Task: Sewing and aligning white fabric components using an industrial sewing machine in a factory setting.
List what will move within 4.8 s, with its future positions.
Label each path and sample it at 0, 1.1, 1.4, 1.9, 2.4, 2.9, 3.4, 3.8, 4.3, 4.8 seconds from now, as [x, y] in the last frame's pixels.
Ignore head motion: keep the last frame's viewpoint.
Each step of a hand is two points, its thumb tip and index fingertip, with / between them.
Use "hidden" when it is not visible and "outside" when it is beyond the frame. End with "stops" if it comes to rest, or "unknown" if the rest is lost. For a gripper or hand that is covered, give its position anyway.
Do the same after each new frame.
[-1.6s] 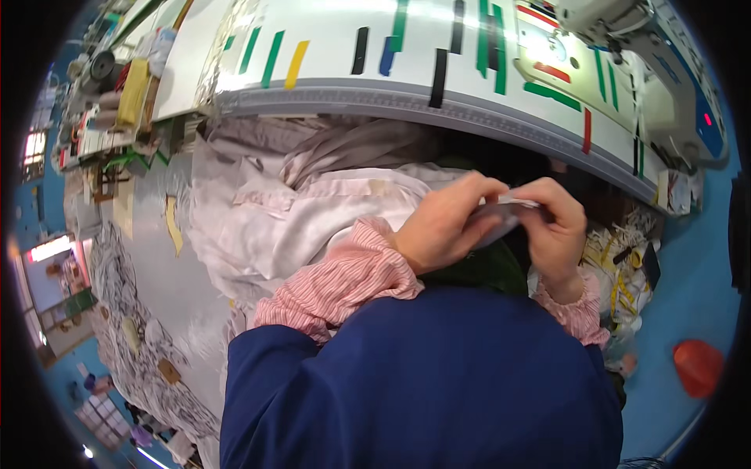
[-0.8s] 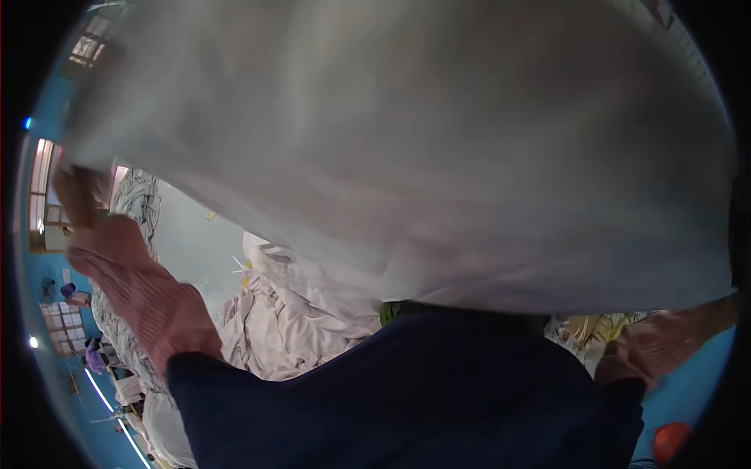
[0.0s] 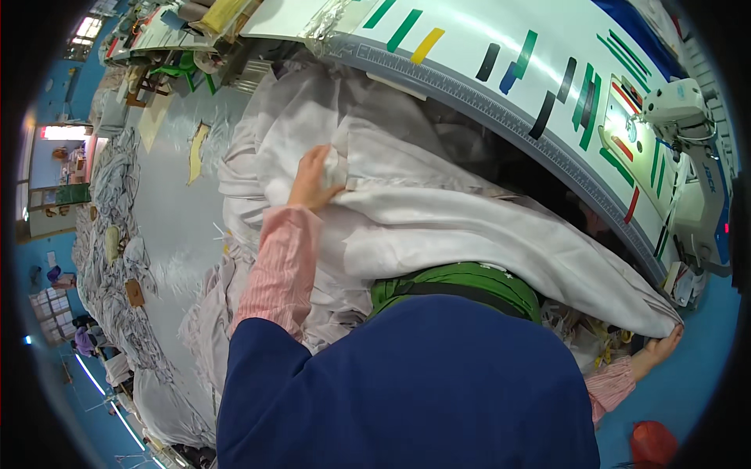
large white fabric cover: [422, 211] [435, 220] [435, 220] [437, 221] [438, 220] [427, 221] [428, 214] [428, 214] [422, 218] [485, 231]
left hand: [335, 178]/[331, 149] [350, 180]/[350, 179] [349, 182]/[357, 177] [354, 188]/[354, 180] [338, 174]/[333, 175] [293, 181]/[288, 180] [267, 145]/[265, 147] [287, 168]/[286, 163] [288, 170]/[291, 166] [268, 135]/[273, 130]

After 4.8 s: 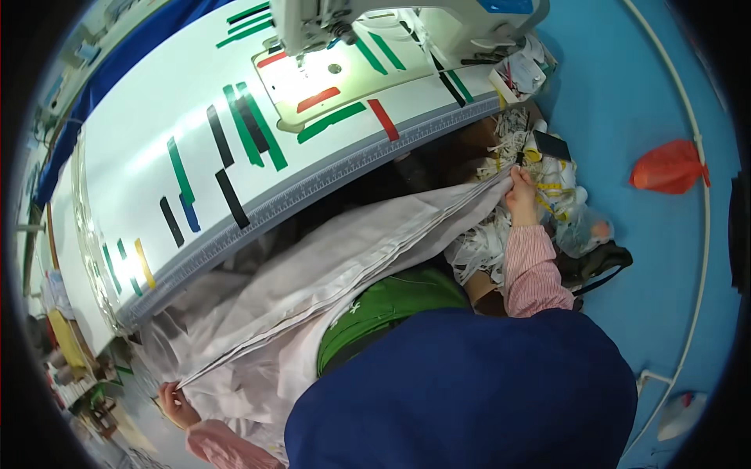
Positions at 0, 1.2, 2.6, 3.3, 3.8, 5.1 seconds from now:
large white fabric cover: [329, 281] [236, 285] [273, 297] [285, 308] [285, 308] [333, 288]
right hand: [513, 167]/[515, 166] [335, 225]/[333, 190] [418, 246]/[429, 234] [424, 273]/[425, 270] [420, 272]/[423, 262] [542, 164]/[537, 166]

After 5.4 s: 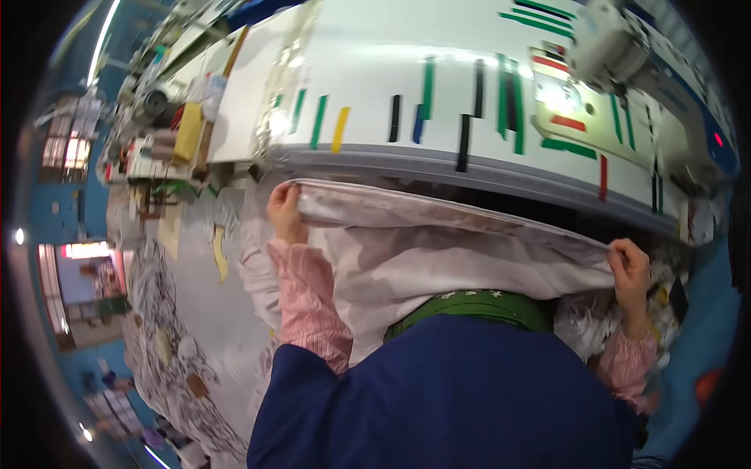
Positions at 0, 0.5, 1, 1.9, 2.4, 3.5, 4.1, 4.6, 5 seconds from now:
large white fabric cover: [422, 252] [417, 239] [421, 235] [459, 233] [462, 232] [434, 230] [540, 261] [525, 254] [518, 240]
small dark thread snips: [685, 189] [685, 189] [685, 189] [685, 189] [685, 189] [685, 189] [685, 189] [653, 200] [591, 242]
left hand: [293, 187]/[292, 183] [310, 168]/[309, 169] [309, 172]/[307, 174] [279, 169]/[285, 168] [277, 170]/[281, 168] [561, 257]/[565, 244] [556, 247]/[550, 243] [546, 214]/[540, 214] [542, 183]/[538, 180]
right hand: [610, 249]/[610, 252] [615, 227]/[616, 232] [609, 226]/[610, 226] [595, 220]/[597, 218] [600, 218]/[604, 216] [575, 257]/[574, 254] [650, 194]/[652, 193] [645, 197]/[653, 193] [579, 259]/[589, 236]

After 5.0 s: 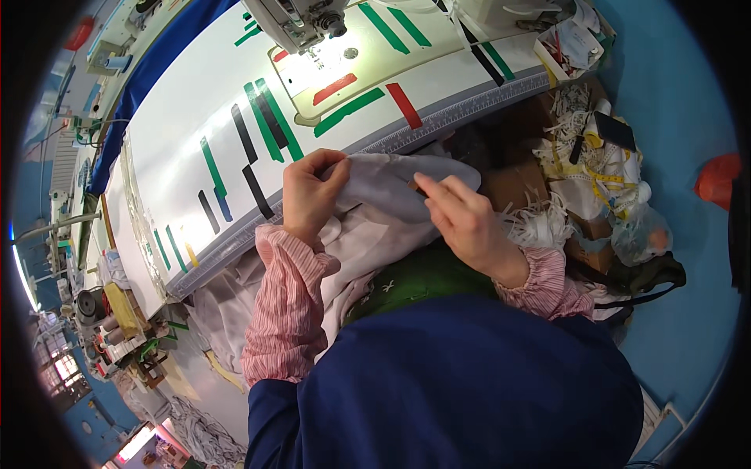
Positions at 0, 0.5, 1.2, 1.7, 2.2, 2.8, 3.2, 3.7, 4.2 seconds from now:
large white fabric cover: [364, 229] [367, 227] [387, 221] [369, 211] [350, 185] [341, 173] [336, 166] stops
small dark thread snips: [414, 186] [400, 185] [394, 167] [472, 36] [480, 27] [489, 17] stops
left hand: [347, 164]/[345, 162] [346, 164]/[343, 160] [348, 151]/[347, 149] [326, 141]/[326, 134] [292, 105]/[289, 106] [311, 101]/[307, 97] [310, 102]/[308, 94] [310, 108]/[312, 101] [314, 104]/[305, 103]
right hand: [435, 201]/[423, 174] [426, 205]/[413, 180] [418, 188]/[408, 165] [453, 68]/[461, 39] [408, 86]/[408, 74] [337, 96]/[338, 83] [341, 103]/[337, 94] [328, 93]/[330, 85] [336, 91]/[334, 83]

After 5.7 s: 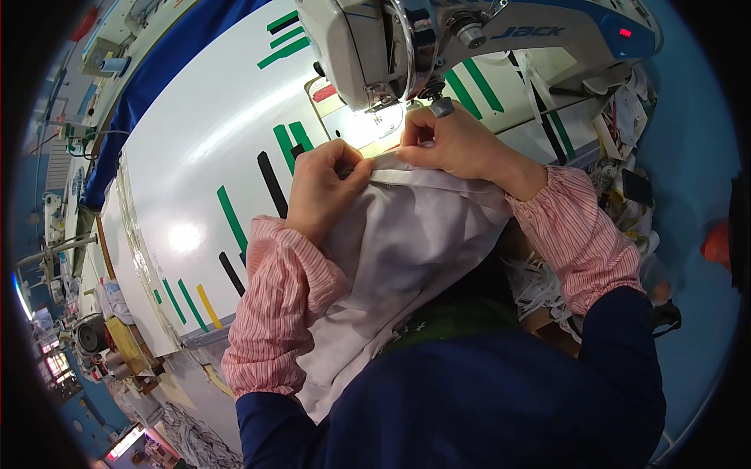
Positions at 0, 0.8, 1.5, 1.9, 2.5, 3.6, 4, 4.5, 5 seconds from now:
large white fabric cover: [399, 246] [405, 235] [403, 226] [406, 241] [409, 253] [401, 233] [398, 229] stops
left hand: [369, 164]/[357, 167] [363, 130]/[343, 121] [352, 116]/[342, 99] [355, 126]/[341, 118] [382, 168]/[378, 157] [364, 130]/[357, 140] [361, 128]/[348, 137] [366, 139]/[346, 131] [366, 133]/[349, 131]
right hand: [403, 159]/[411, 150] [406, 118]/[410, 106] [399, 112]/[384, 75] [406, 142]/[404, 116] [427, 161]/[426, 151] [408, 117]/[431, 111] [420, 107]/[422, 103] [423, 111]/[431, 108] [420, 109]/[426, 104]

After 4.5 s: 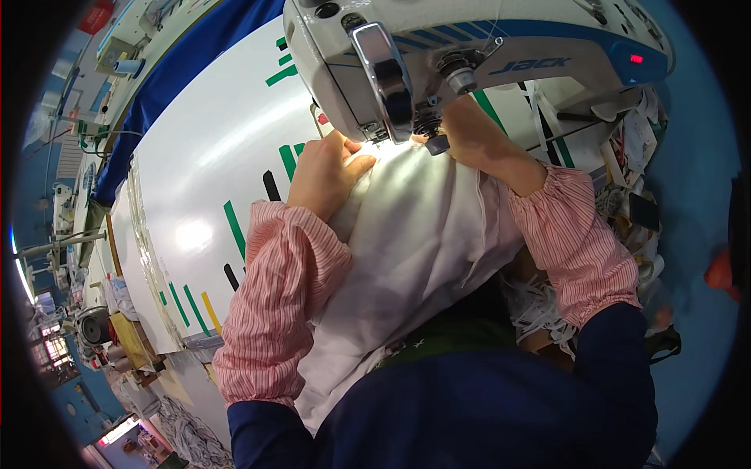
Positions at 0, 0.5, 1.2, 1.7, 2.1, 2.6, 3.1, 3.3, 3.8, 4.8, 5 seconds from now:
left hand: [370, 161]/[351, 152] [371, 156]/[354, 152] [366, 144]/[338, 153] [366, 145]/[340, 149] [359, 140]/[345, 133] [362, 142]/[347, 134] [370, 155]/[356, 150] [370, 155]/[356, 150] [372, 162]/[354, 156] [363, 142]/[351, 142] [358, 137]/[347, 135]
right hand: [427, 136]/[435, 133] [424, 135]/[430, 129] [422, 135]/[418, 123] [415, 132]/[420, 122] [417, 139]/[430, 128] [420, 130]/[426, 124] [415, 151]/[426, 141] [409, 156]/[426, 142] [417, 141]/[423, 130] [430, 151]/[439, 148] [433, 145]/[440, 145]

